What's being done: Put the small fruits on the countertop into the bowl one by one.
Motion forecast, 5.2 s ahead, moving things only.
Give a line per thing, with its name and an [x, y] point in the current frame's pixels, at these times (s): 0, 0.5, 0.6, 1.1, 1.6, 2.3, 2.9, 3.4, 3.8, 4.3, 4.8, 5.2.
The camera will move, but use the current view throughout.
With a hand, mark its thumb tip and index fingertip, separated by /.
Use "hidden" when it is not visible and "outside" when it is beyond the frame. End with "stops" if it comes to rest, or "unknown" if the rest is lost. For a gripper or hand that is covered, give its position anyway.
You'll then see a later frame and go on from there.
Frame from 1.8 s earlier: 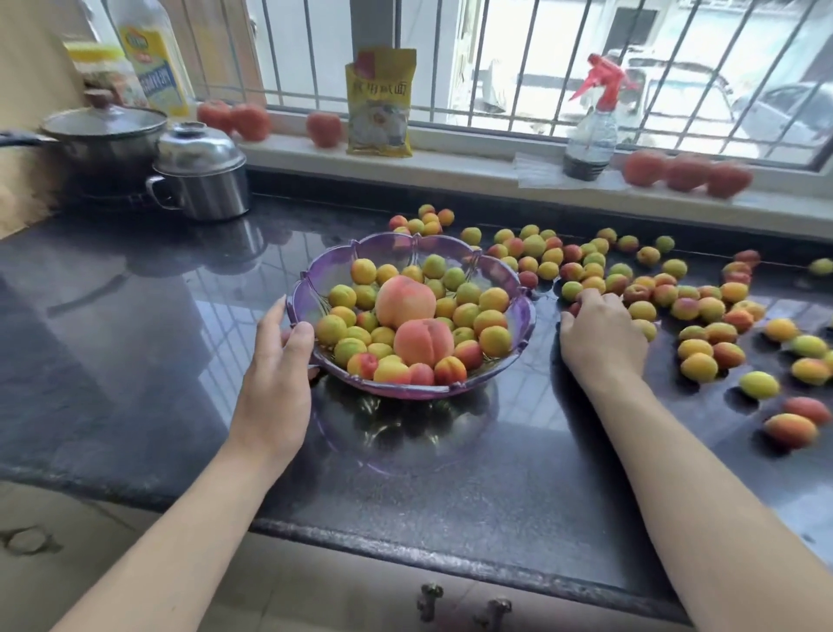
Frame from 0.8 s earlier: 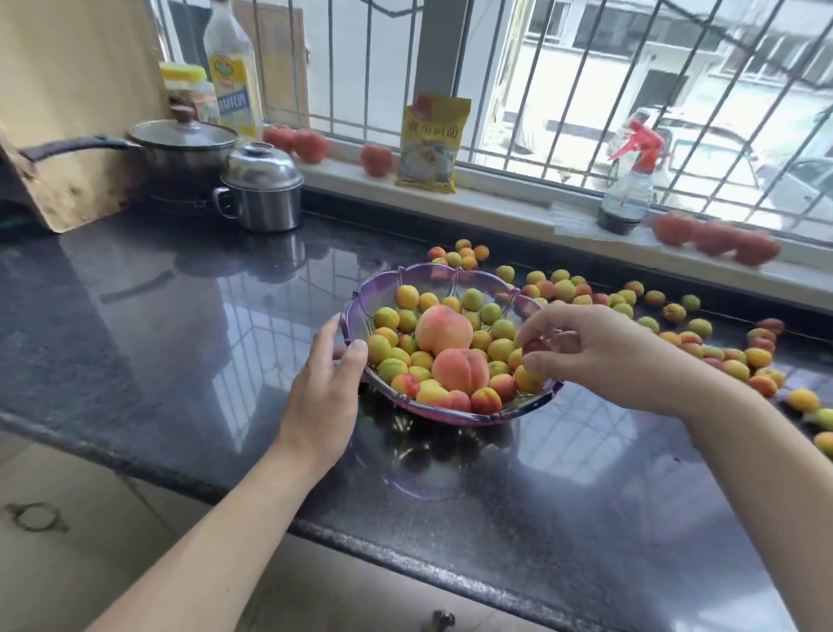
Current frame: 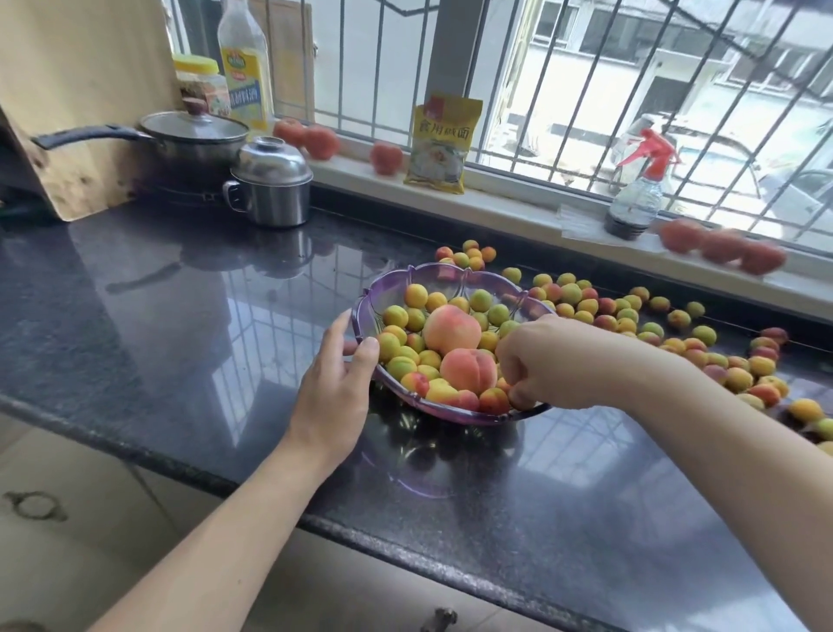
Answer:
yellow blushed apricot: hidden hidden [650, 371] [650, 371] [619, 366] [550, 282] [525, 313] [494, 298] stops
red-yellow apricot: hidden hidden hidden hidden hidden hidden hidden [652, 373] [653, 372] [638, 346] [536, 394] [524, 404]
left hand: [371, 331]/[358, 303] [368, 337]/[377, 324] [366, 335]/[370, 324] [368, 335]/[389, 337] [368, 333]/[388, 333] [368, 337]/[384, 335] [368, 336]/[383, 332] [364, 337]/[383, 346] [364, 333]/[388, 348] [370, 353]/[355, 289] [336, 340]/[343, 317] [347, 333]/[342, 300]
right hand: [516, 385]/[515, 387] [638, 359]/[631, 355] [658, 375]/[653, 365] [662, 387]/[681, 373] [598, 359]/[604, 348] [543, 288]/[546, 277] [513, 308]/[514, 307] [690, 374]/[679, 359] [643, 365]/[666, 354] [640, 346]/[644, 326] [527, 386]/[531, 376] [510, 394]/[521, 389]

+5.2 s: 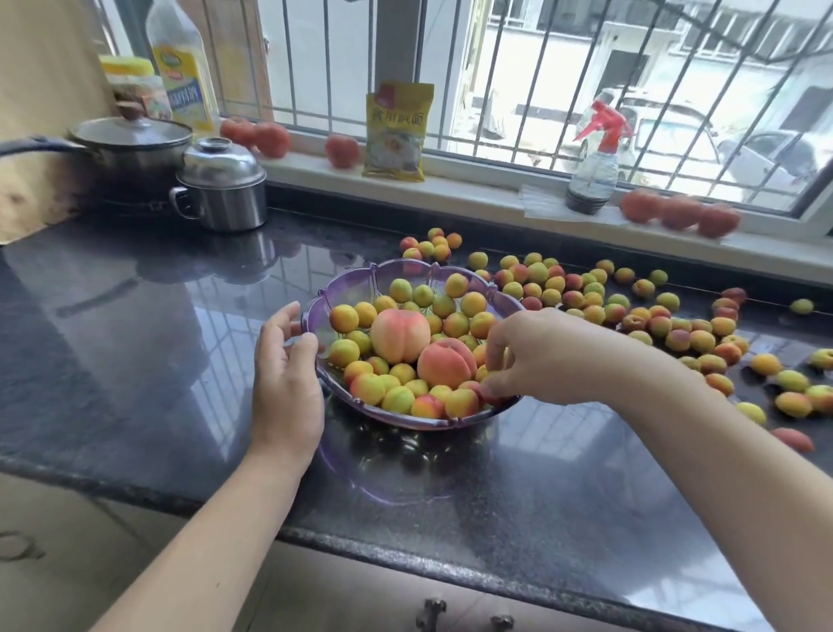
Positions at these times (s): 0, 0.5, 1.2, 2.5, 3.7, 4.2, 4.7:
red-yellow apricot: [495, 388] [509, 376] stops
green-red apricot: hidden [576, 317] [570, 318] [514, 364] [393, 269] stops
large yellow apricot: hidden hidden hidden hidden [587, 315] [571, 302] [512, 302]
left hand: [305, 335]/[299, 301] [309, 335]/[304, 296] [313, 342]/[337, 305] [313, 334]/[337, 307] [312, 340]/[330, 306] [315, 345]/[299, 281] [333, 348]/[318, 284]
right hand: [476, 380]/[488, 374] [591, 283]/[581, 288] [568, 314]/[580, 318] [508, 355]/[503, 356] [587, 312]/[602, 314] [562, 298]/[563, 283] [516, 307]/[504, 273]

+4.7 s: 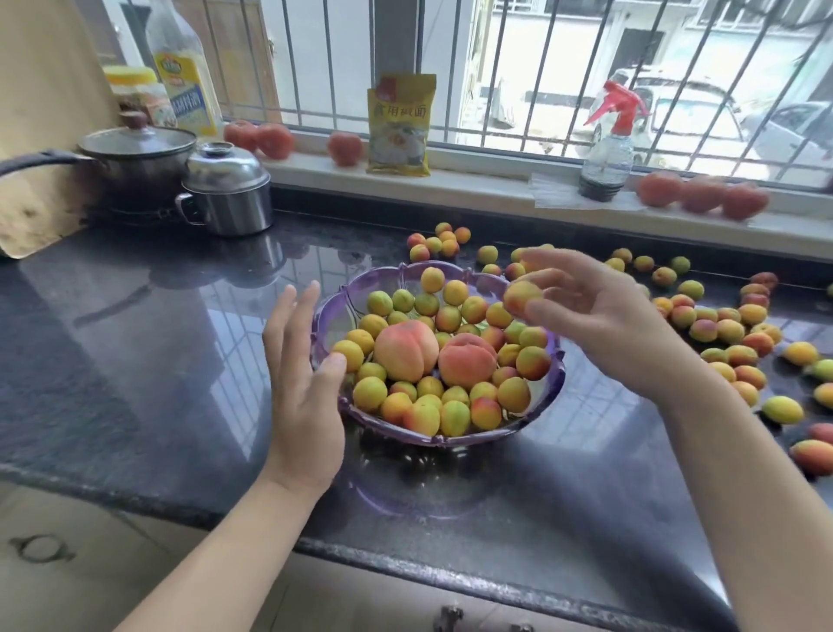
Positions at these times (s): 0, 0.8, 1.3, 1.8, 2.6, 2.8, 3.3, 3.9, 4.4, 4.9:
purple plastic bowl: [437, 354] [438, 354] [437, 357] [312, 309] [326, 310] [331, 312] stops
large yellow apricot: [522, 298] [465, 422] [359, 329] stops
yellow apricot: hidden hidden hidden hidden [390, 224] [354, 244] [283, 327] [351, 308] stops
yellow-green apricot: hidden hidden hidden hidden hidden hidden hidden hidden [438, 258] [401, 220]
left hand: [335, 353]/[319, 288] [319, 342]/[348, 315] [319, 350]/[318, 306] [220, 270]/[248, 262] [217, 278]/[240, 238] [227, 270]/[248, 242] [226, 271]/[250, 245] [228, 272]/[249, 241] [231, 279]/[252, 244] [230, 285]/[250, 241]
right hand: [526, 304]/[512, 268] [445, 408]/[440, 407] [567, 296]/[554, 310] [421, 240]/[403, 268] [392, 225]/[401, 219] [375, 250]/[365, 239] [296, 343]/[298, 339] [401, 212]/[394, 216] [424, 264]/[424, 255] [390, 221]/[376, 198]

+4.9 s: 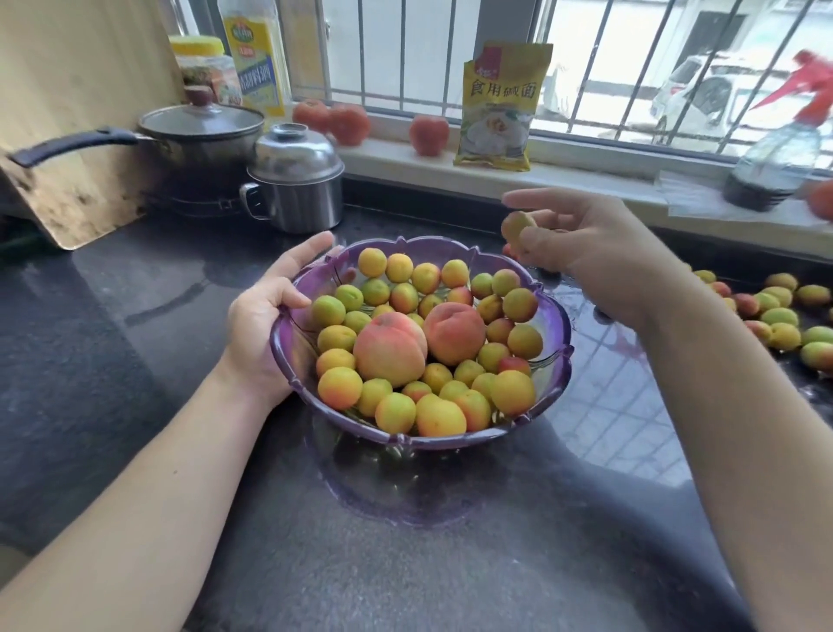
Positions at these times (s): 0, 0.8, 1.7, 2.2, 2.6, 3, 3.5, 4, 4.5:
purple plastic bowl: [420, 343] [439, 338] [442, 339] [445, 341] [443, 339] [466, 343] stops
yellow-green apricot: [519, 229] [460, 409] [510, 420] stops
orange-yellow apricot: hidden [557, 262] [557, 262] [565, 263] [571, 263] [516, 266] [388, 403] [395, 402] [395, 402]
left hand: [306, 303]/[332, 248] [297, 289]/[320, 260] [314, 303]/[333, 263] [319, 299]/[334, 261] [318, 296]/[336, 259] [340, 321]/[362, 251] [325, 283]/[348, 255] [338, 288]/[355, 261] [340, 297]/[361, 263]
right hand: [524, 235]/[506, 202] [437, 412]/[440, 400] [591, 286]/[579, 272] [550, 260]/[563, 245] [556, 263]/[561, 251] [514, 255]/[492, 252] [379, 393]/[381, 384] [426, 289]/[423, 300] [532, 234]/[522, 236]

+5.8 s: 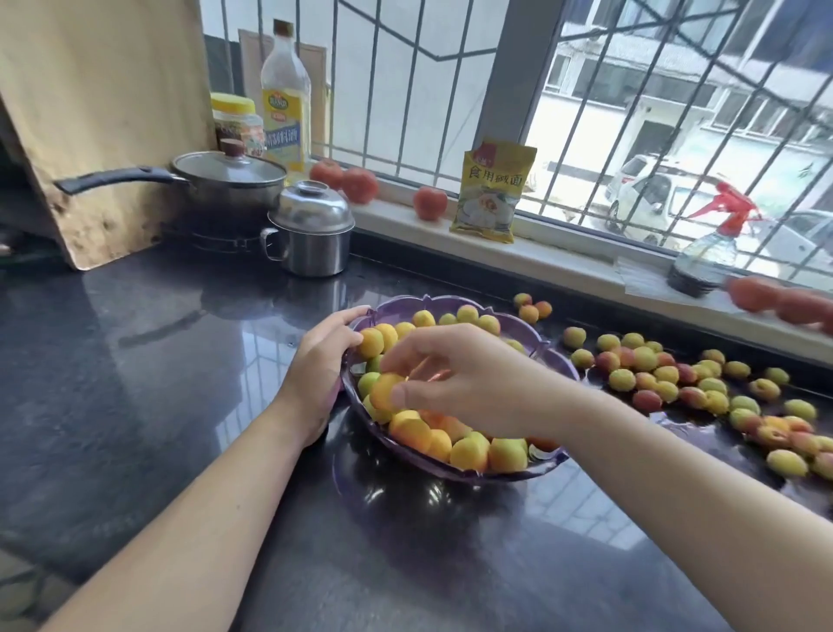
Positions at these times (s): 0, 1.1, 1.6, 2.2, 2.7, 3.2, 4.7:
golden apricot: [388, 394] [365, 356] [363, 368] stops
small yellow apricot: [528, 314] [528, 314] [528, 314] [551, 311] [567, 308] [553, 345] [536, 349]
left hand: [356, 338]/[376, 312] [339, 314]/[371, 311] [354, 321]/[376, 311] [352, 329]/[374, 314] stops
right hand: [387, 390]/[379, 369] [356, 357]/[356, 337] [530, 281]/[516, 278] [517, 312]/[533, 308] [553, 296]/[548, 290] [536, 338]/[522, 342] [539, 310]/[541, 297]

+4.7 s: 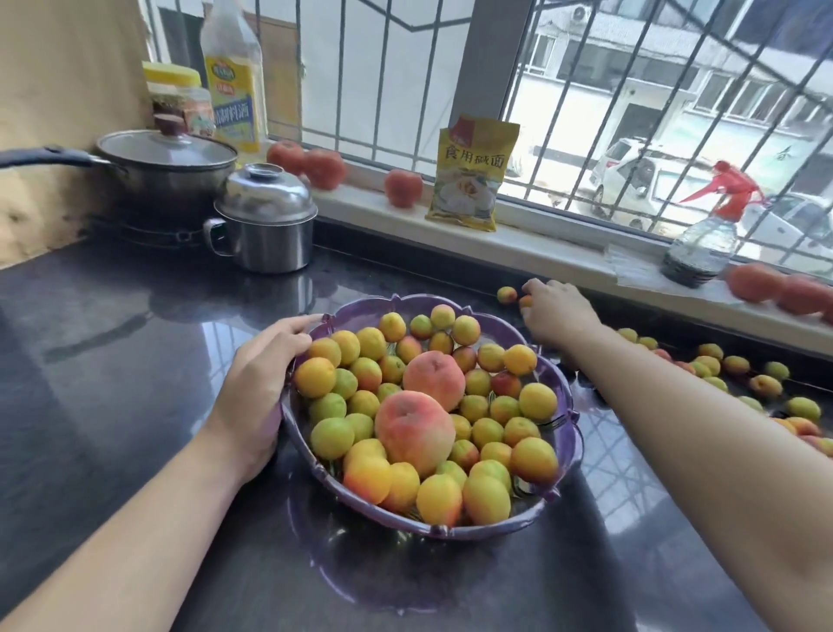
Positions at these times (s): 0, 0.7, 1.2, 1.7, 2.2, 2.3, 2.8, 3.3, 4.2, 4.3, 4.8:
purple plastic bowl: [432, 416] [431, 411] [434, 407] [434, 409] [433, 408] [430, 407] [445, 419] [451, 418] [468, 425] stops
small orange apricot: [526, 302] [546, 298] [511, 302] [489, 331] stops
dark red apricot: [642, 407] [642, 407] [642, 407] [642, 407] [642, 407] [642, 407] [642, 407] [656, 410] [429, 505] stops
left hand: [306, 340]/[332, 322] [309, 339]/[336, 322] [306, 341]/[340, 329] [309, 336]/[342, 324] [310, 340]/[338, 324] [308, 342]/[337, 323] [313, 400]/[323, 383] [299, 393]/[318, 396] [310, 393]/[334, 395] [312, 392]/[334, 395] [312, 384]/[332, 389]
right hand: [525, 305]/[527, 290] [543, 296]/[545, 287] [503, 294]/[482, 283] [474, 332]/[485, 311] [538, 299]/[532, 295] [606, 348]/[591, 340] [665, 419]/[681, 412] [652, 415]/[672, 409] [445, 517]/[429, 500] [441, 514]/[423, 497] [591, 328]/[577, 328]

